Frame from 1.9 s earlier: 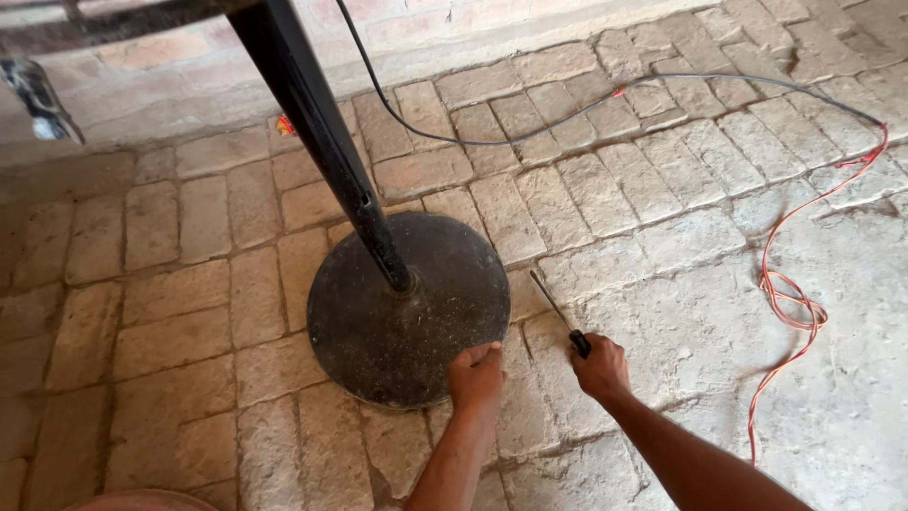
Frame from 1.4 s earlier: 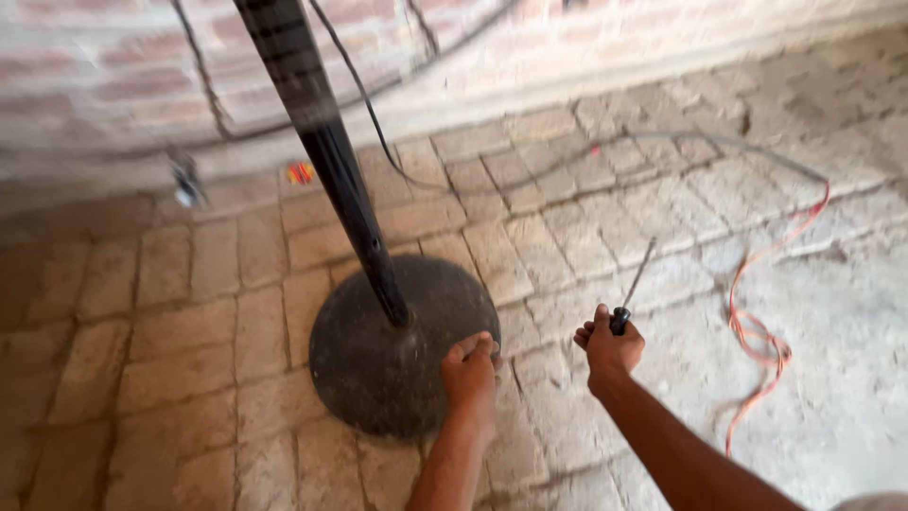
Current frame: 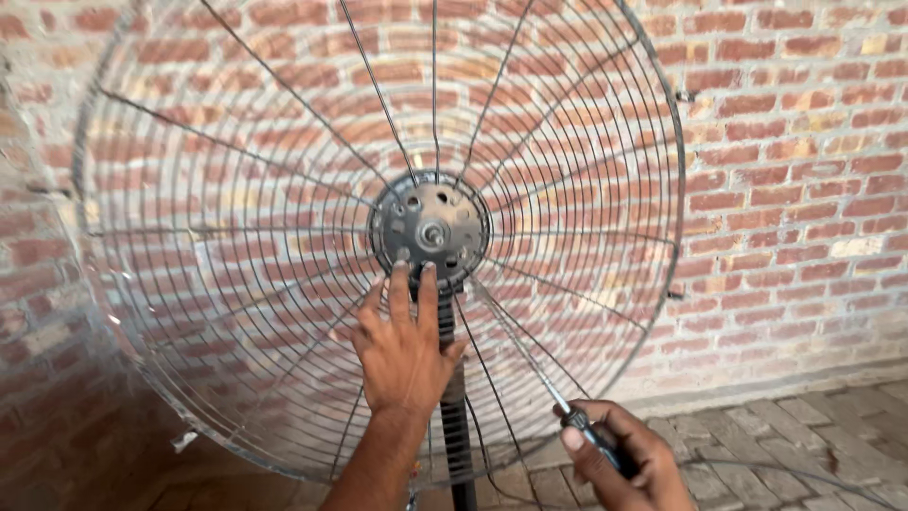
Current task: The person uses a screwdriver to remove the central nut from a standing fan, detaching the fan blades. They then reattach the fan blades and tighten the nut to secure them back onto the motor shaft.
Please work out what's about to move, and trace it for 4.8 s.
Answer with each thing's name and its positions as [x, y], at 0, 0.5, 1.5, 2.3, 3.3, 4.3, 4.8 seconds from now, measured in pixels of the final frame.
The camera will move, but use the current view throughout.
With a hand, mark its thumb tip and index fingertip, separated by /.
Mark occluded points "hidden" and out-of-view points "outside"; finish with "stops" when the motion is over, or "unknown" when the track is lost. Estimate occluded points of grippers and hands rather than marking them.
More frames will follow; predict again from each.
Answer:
black-handled screwdriver: [559, 399] [538, 341] [505, 280] [506, 284] [466, 295] [472, 290] [486, 272]
left hand: [463, 344]/[427, 269] [467, 350]/[431, 283] [444, 313]/[360, 254] [426, 279]/[372, 259] [429, 281]/[369, 249] stops
right hand: [566, 431]/[571, 420] [542, 361]/[543, 331] [513, 293]/[510, 280] [503, 301]/[565, 321] [529, 321]/[534, 319] [463, 317]/[491, 291] [521, 275]/[512, 258]

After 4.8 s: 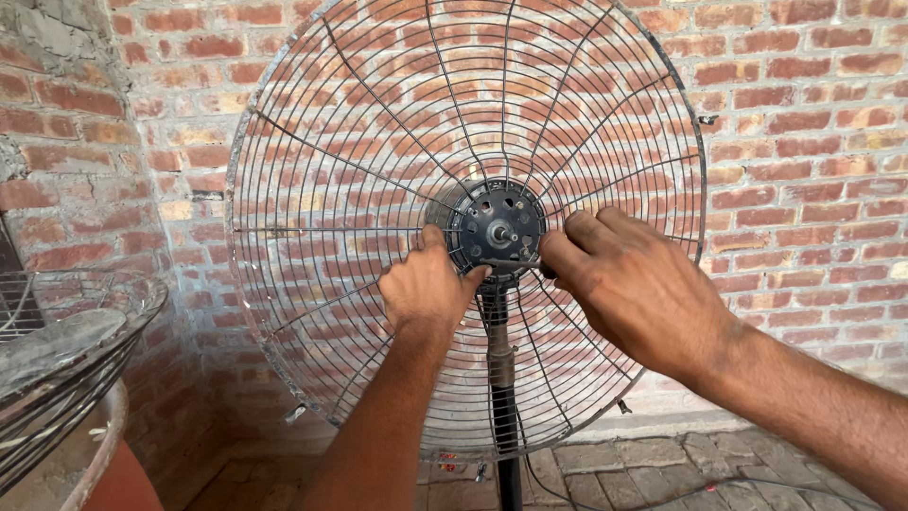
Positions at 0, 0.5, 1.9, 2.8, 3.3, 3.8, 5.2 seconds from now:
black-handled screwdriver: [539, 265] [528, 280] [543, 270] [551, 283] [546, 287] [550, 265] [533, 270]
right hand: [571, 270]/[563, 254] [527, 308]/[539, 274] [546, 288]/[568, 278] [567, 305]/[588, 289] [555, 320]/[584, 295] [558, 288]/[588, 270] [582, 287]/[551, 266]

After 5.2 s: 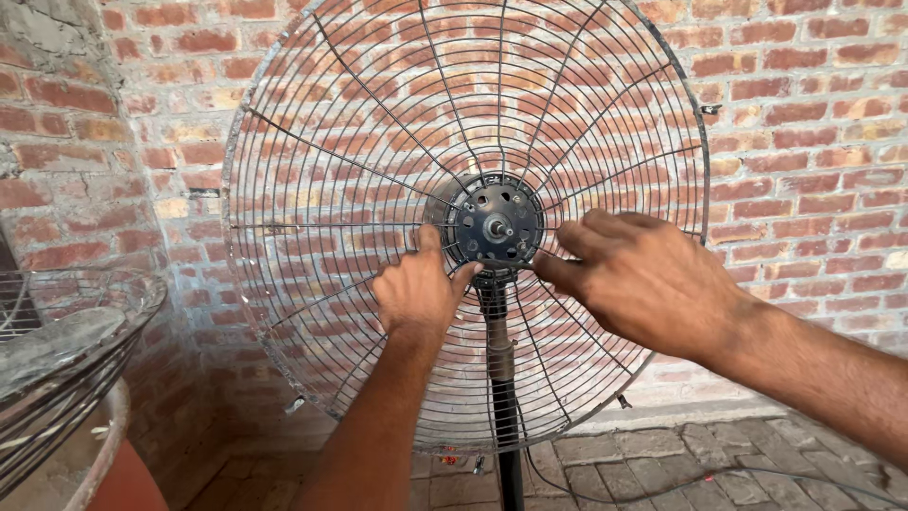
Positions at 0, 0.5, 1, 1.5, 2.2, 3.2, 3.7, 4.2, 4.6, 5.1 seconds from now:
black-handled screwdriver: [528, 264] [562, 277] [565, 276] [527, 273] [543, 266] [482, 269] [472, 270] [461, 287] [463, 286] [456, 284]
left hand: [477, 270]/[426, 247] [474, 265]/[425, 244] [474, 266]/[424, 246] [480, 269]/[426, 249] [482, 268]/[429, 245] [482, 279]/[432, 249] [476, 281]/[432, 248] [475, 282]/[432, 247] [476, 283]/[430, 245] [461, 289]/[431, 250]
right hand: [577, 280]/[546, 260] [572, 297]/[580, 275] [568, 292]/[584, 281] [574, 274]/[572, 272] [589, 279]/[576, 256] [505, 259]/[501, 244] [486, 266]/[494, 255] [490, 268]/[497, 252] [485, 267]/[496, 256] [476, 262]/[490, 254]

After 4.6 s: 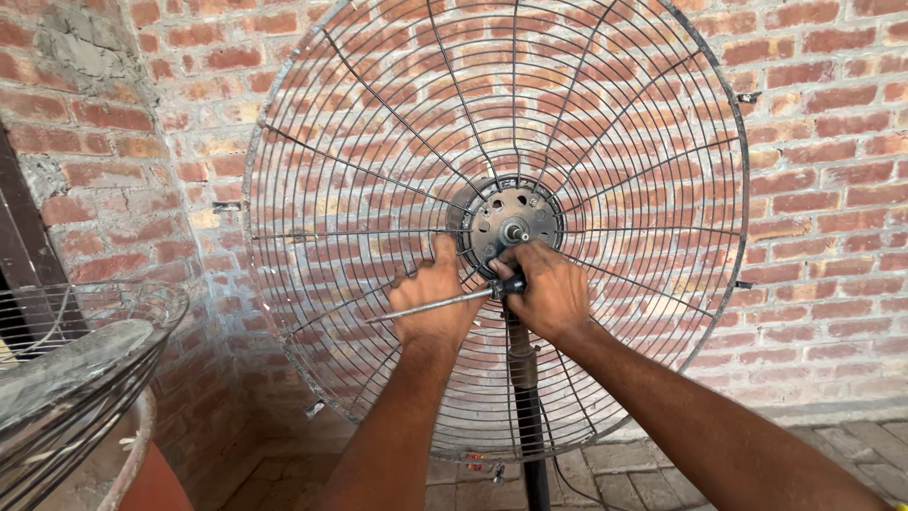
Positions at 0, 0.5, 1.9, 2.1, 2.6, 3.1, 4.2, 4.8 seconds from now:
black-handled screwdriver: [478, 294] [471, 291] [467, 297] [470, 303] [483, 307] [556, 310] [540, 271] [516, 281]
right hand: [500, 274]/[511, 262] [491, 269]/[506, 260] [489, 264]/[502, 259] [494, 272]/[503, 257] [491, 267]/[504, 265] [573, 306]/[567, 345] [586, 262]/[568, 254] [517, 306]/[574, 311]

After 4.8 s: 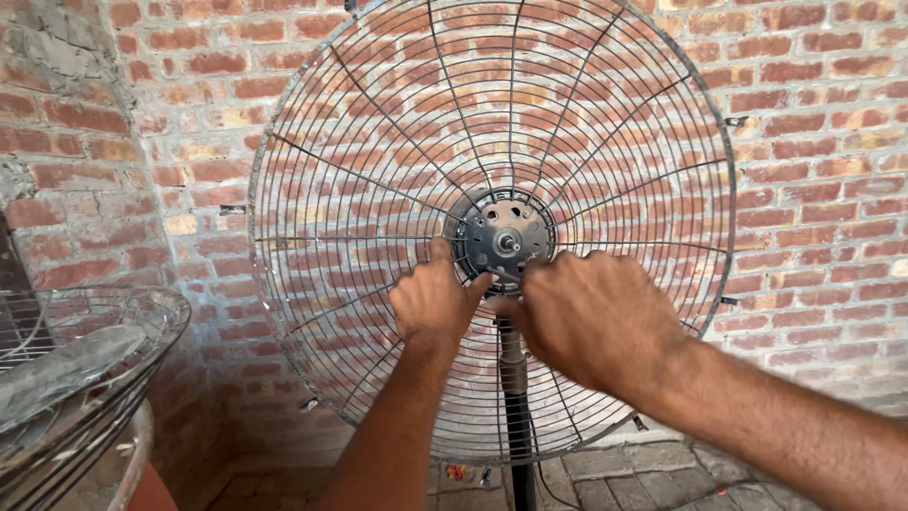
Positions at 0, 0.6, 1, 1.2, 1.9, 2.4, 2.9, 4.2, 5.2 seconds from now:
black-handled screwdriver: [516, 282] [541, 278] [537, 270] [536, 278] [549, 278] [551, 282] [543, 270] [530, 291] [522, 277]
right hand: [518, 306]/[572, 311] [542, 305]/[572, 286] [558, 279]/[602, 270] [562, 277]/[561, 259] [565, 286]/[612, 285] [572, 284]/[603, 278] [559, 274]/[598, 269] [528, 311]/[571, 292] [567, 292]/[562, 276]

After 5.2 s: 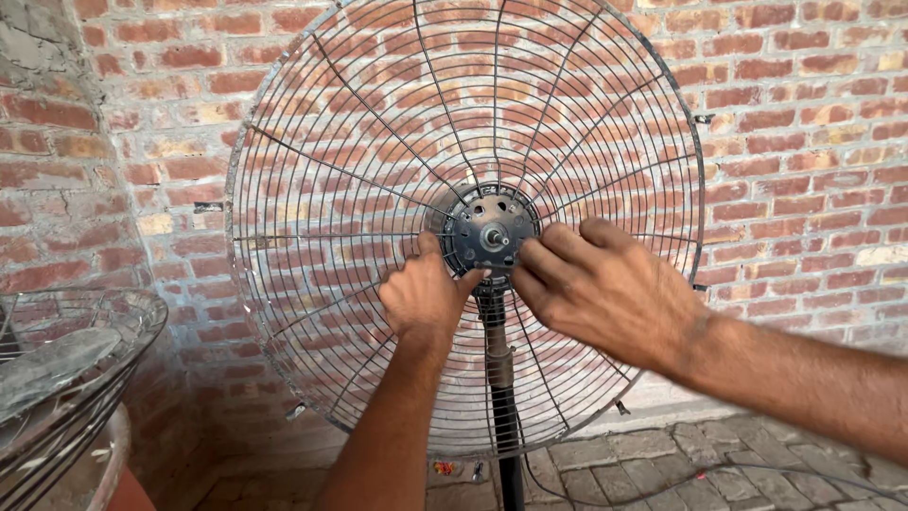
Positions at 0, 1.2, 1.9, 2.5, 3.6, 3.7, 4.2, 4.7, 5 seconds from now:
black-handled screwdriver: [511, 267] [547, 298] [463, 271] [458, 280] [462, 285] [464, 287] [454, 293] [455, 295] [460, 301]
left hand: [482, 277]/[425, 256] [480, 291]/[429, 254] [475, 291]/[424, 250] [471, 290]/[432, 250] [477, 285]/[427, 249] [474, 287]/[426, 248] [457, 292]/[424, 249] [462, 297]/[423, 247] [467, 293]/[425, 254]
right hand: [555, 281]/[550, 265] [567, 275]/[561, 266] [488, 282]/[491, 259] [484, 274]/[492, 259] [473, 266]/[489, 268] [475, 266]/[488, 266] [478, 270]/[486, 260] [482, 274]/[484, 261] [482, 285]/[485, 260]

